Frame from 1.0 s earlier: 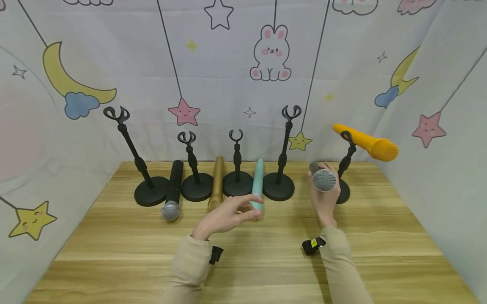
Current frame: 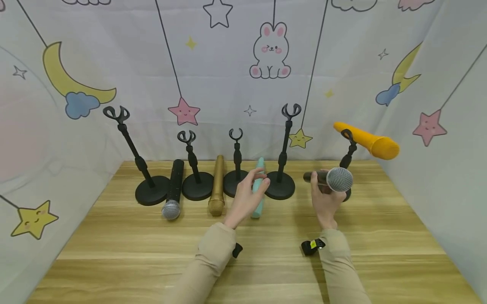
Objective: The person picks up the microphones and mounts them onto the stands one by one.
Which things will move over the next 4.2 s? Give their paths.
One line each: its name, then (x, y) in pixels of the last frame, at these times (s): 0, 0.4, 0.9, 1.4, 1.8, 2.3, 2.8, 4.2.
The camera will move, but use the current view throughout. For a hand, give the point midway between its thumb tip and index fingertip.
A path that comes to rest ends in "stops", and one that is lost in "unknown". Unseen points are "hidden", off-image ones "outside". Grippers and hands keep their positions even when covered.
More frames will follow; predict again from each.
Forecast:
black microphone with silver mesh head: (329, 178) (330, 181) (328, 181) (326, 180) (326, 179) (329, 176) (334, 160) (316, 130)
tall black microphone stand: (283, 160) (283, 160) (283, 160) (283, 160) (286, 163) (288, 170) (288, 179) (292, 191)
left hand: (262, 173) (268, 158) (279, 154) (281, 153) (285, 160) (286, 168) (287, 178) (293, 191)
right hand: (313, 172) (313, 172) (313, 173) (311, 172) (312, 172) (312, 168) (314, 154) (290, 122)

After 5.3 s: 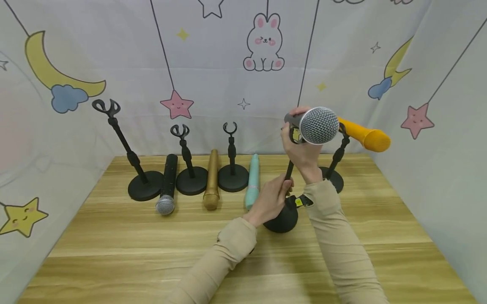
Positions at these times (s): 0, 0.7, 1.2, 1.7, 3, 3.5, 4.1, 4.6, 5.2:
black microphone with silver mesh head: (310, 125) (312, 127) (312, 128) (311, 130) (309, 134) stops
left hand: (287, 185) (287, 185) (287, 185) (287, 185) (287, 184) (287, 184) (283, 193) (285, 200) (284, 200)
right hand: (285, 119) (285, 120) (285, 120) (284, 121) (278, 128) (288, 132) (292, 160) (277, 188) (279, 191)

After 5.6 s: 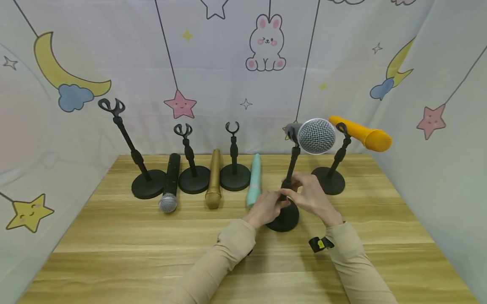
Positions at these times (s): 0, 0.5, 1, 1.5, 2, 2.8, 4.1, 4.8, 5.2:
black microphone with silver mesh head: (309, 134) (309, 134) (309, 134) (309, 134) (308, 137) (308, 137) (300, 155) stops

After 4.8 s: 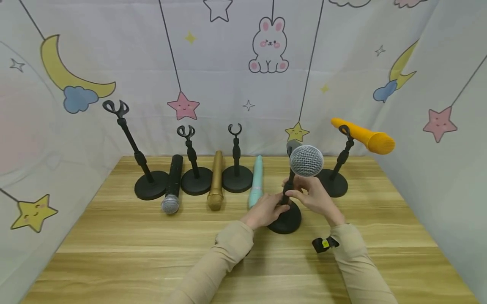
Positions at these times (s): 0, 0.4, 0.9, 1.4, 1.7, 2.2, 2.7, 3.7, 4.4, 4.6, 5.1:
black microphone with silver mesh head: (303, 156) (303, 156) (303, 156) (303, 156) (303, 156) (308, 154) (316, 143) (318, 124) stops
tall black microphone stand: (287, 192) (288, 192) (287, 191) (288, 191) (288, 192) (290, 189) (296, 180) (301, 163) stops
left hand: (284, 204) (284, 204) (284, 203) (283, 204) (284, 203) (283, 201) (279, 203) (275, 215) (270, 215) (268, 213) (255, 201)
right hand: (281, 190) (281, 188) (283, 190) (284, 190) (284, 190) (284, 186) (290, 175) (295, 156) (294, 152) (294, 151) (295, 163)

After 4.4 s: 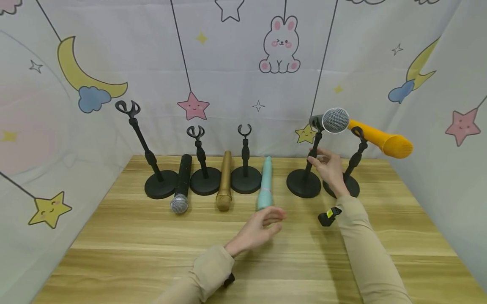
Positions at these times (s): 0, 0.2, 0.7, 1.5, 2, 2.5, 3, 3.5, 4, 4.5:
mint green microphone: (266, 185) (266, 185) (266, 185) (266, 185) (266, 185) (266, 185) (266, 186) (266, 184) (270, 177) (275, 166)
left hand: (279, 217) (277, 216) (263, 203) (233, 187) (225, 181) (225, 174) (227, 176) (227, 177) (230, 175) (237, 164)
right hand: (304, 154) (304, 153) (305, 165) (270, 176) (263, 181) (261, 186) (262, 187) (262, 184) (262, 176) (263, 165)

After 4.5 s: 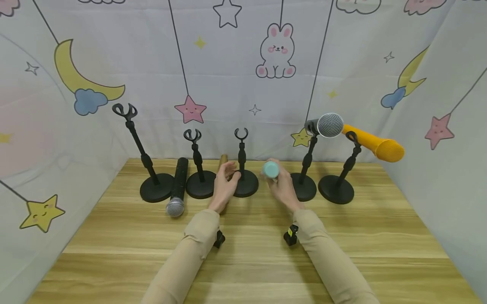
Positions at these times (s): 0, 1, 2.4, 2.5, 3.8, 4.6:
mint green microphone: (272, 169) (279, 166) (291, 153) (291, 152) (266, 147) (267, 148)
short black microphone stand: (242, 164) (242, 163) (256, 185) (257, 187) (262, 195) (262, 196)
left hand: (233, 167) (239, 153) (254, 178) (255, 179) (261, 177) (262, 177)
right hand: (259, 168) (264, 164) (276, 148) (275, 146) (251, 147) (254, 145)

